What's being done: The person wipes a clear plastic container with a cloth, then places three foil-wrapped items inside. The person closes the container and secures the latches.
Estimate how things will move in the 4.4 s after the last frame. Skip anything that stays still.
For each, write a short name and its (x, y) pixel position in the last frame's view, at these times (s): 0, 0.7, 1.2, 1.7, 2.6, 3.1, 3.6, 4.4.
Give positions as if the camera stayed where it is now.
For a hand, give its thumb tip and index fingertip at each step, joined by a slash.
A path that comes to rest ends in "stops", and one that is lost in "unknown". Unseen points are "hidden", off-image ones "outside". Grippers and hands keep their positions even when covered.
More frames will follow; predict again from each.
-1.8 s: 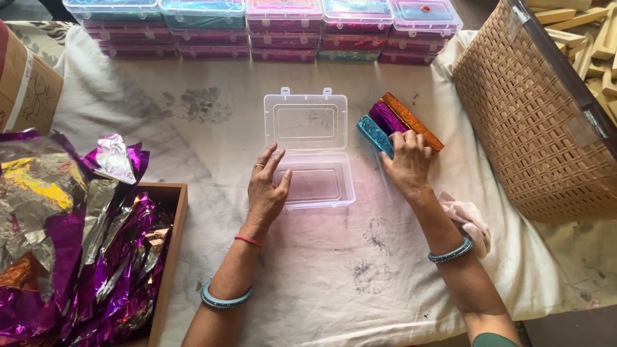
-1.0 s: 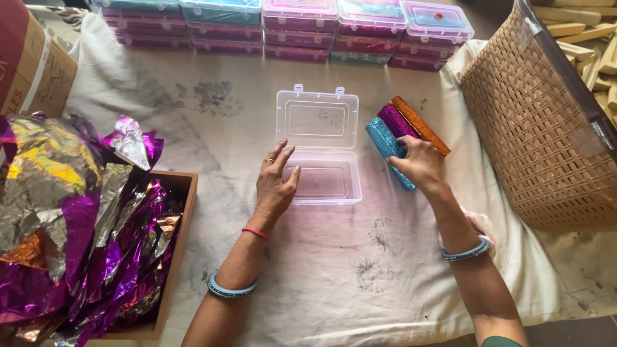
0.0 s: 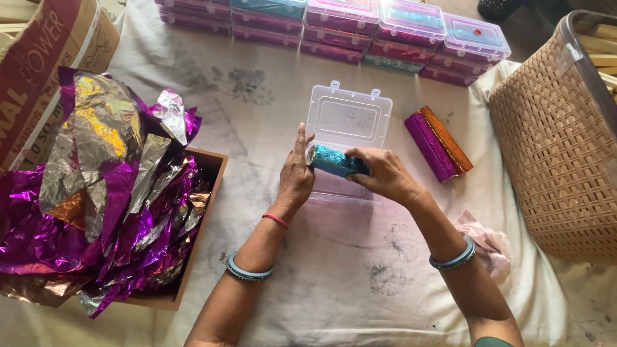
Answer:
left hand: (306, 160)/(299, 123) (323, 172)/(328, 151) (324, 170)/(326, 152) (324, 167)/(327, 151) (328, 165)/(323, 145) stops
right hand: (348, 178)/(347, 153) (356, 176)/(350, 151) (380, 169)/(380, 154) (382, 166)/(382, 154) (436, 163)/(449, 152) (454, 144)/(461, 139) (430, 154)/(444, 144) (423, 168)/(437, 158)

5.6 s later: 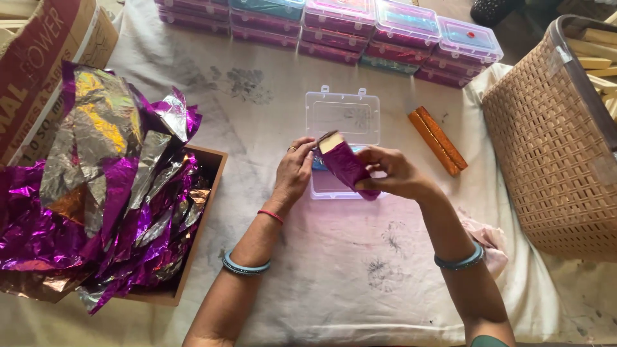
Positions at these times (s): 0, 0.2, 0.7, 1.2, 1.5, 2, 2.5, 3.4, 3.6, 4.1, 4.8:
purple foil-wrapped block: (347, 167) (345, 162) (349, 176) (349, 183) (350, 184) (350, 183) (348, 183) (345, 191) stops
right hand: (359, 187)/(351, 162) (354, 181)/(349, 157) (364, 192)/(358, 171) (366, 197)/(355, 179) (366, 196)/(355, 180) (362, 196)/(350, 174) (361, 193)/(350, 173) (345, 205)/(335, 181) (355, 194)/(348, 172) (432, 142)/(446, 133) (430, 147)/(441, 138)

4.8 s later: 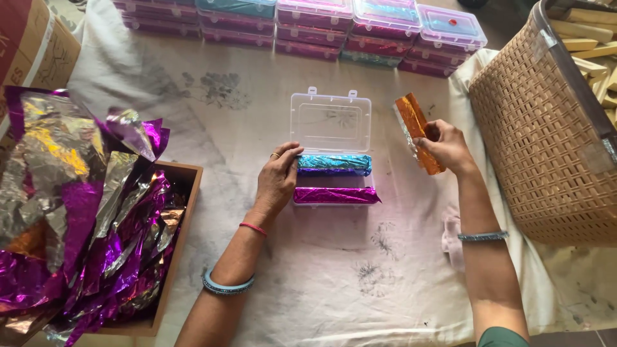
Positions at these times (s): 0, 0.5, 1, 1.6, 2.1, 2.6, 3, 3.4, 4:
blue foil-wrapped block: (334, 164) (309, 161) (325, 157) (331, 160) stops
orange foil-wrapped block: (419, 134) (353, 172) (329, 174) (332, 172) (331, 174) (336, 176) (336, 177) (338, 178) (332, 179)
left hand: (296, 159)/(301, 149) (295, 160)/(300, 149) (292, 154)/(301, 149) (307, 168)/(302, 164) (308, 174)/(299, 169) (308, 171)/(300, 165) (302, 168)/(301, 169) (299, 169)/(295, 168) (297, 177)/(296, 165)
right hand: (417, 142)/(428, 131) (372, 184)/(353, 166) (340, 189)/(336, 167) (340, 186)/(336, 162) (335, 188)/(330, 154) (323, 190)/(315, 161) (325, 192)/(318, 167) (328, 192)/(318, 168) (331, 193)/(325, 168)

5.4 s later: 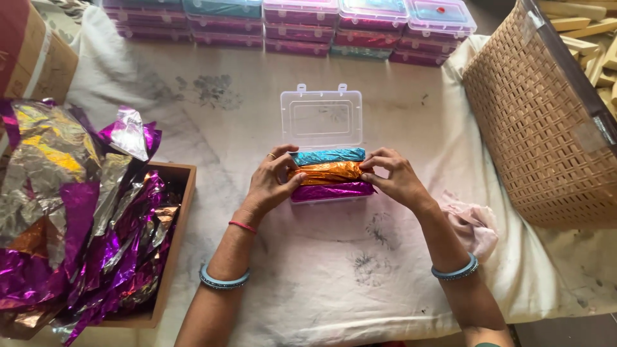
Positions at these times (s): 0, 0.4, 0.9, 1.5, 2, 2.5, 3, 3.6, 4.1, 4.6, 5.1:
right hand: (362, 179)/(361, 169) (371, 174)/(367, 169) (369, 180)/(369, 172) (365, 180)/(366, 171) (365, 177)/(368, 174) (364, 181)/(362, 173) (337, 180)/(335, 171) (343, 183)/(341, 181) (356, 183)/(360, 169) (368, 181)/(368, 168) (370, 179)/(368, 170)

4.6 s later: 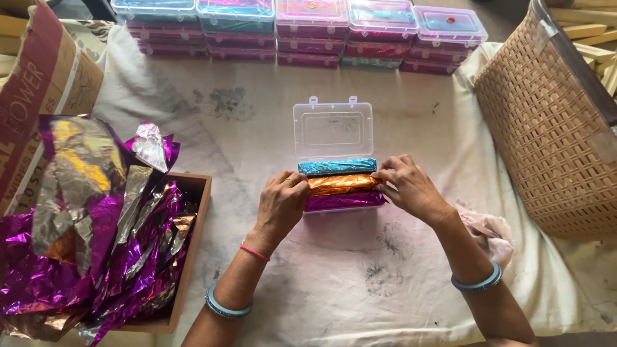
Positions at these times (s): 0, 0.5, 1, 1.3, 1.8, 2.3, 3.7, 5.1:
left hand: (307, 188)/(305, 190) (308, 187)/(305, 188) (306, 187)/(305, 188) (309, 187)/(305, 188) (303, 188)/(302, 186) (302, 188)/(304, 178) (312, 188)/(299, 184) (309, 190)/(315, 178)
right hand: (376, 189)/(376, 175) (378, 186)/(377, 177) (382, 188)/(381, 185) (379, 188)/(378, 186) (373, 181)/(372, 174) (377, 179)/(373, 173) (362, 189)/(356, 174) (373, 183)/(374, 178)

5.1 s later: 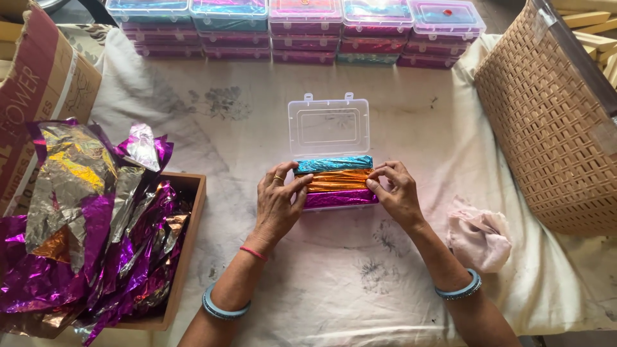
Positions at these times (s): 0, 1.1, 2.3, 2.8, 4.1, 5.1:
clear plastic container with hinged lid: (331, 155) (330, 156) (334, 184) (336, 183) (341, 177) (343, 180)
left hand: (305, 189)/(310, 177) (304, 192)/(308, 177) (300, 188)/(291, 163) (305, 192)/(292, 163) (314, 199)/(295, 158) (321, 211)/(305, 160)
right hand: (369, 181)/(370, 176) (373, 178)/(371, 169) (374, 184)/(373, 168) (373, 184)/(369, 173) (382, 184)/(379, 164) (379, 189)/(375, 171)

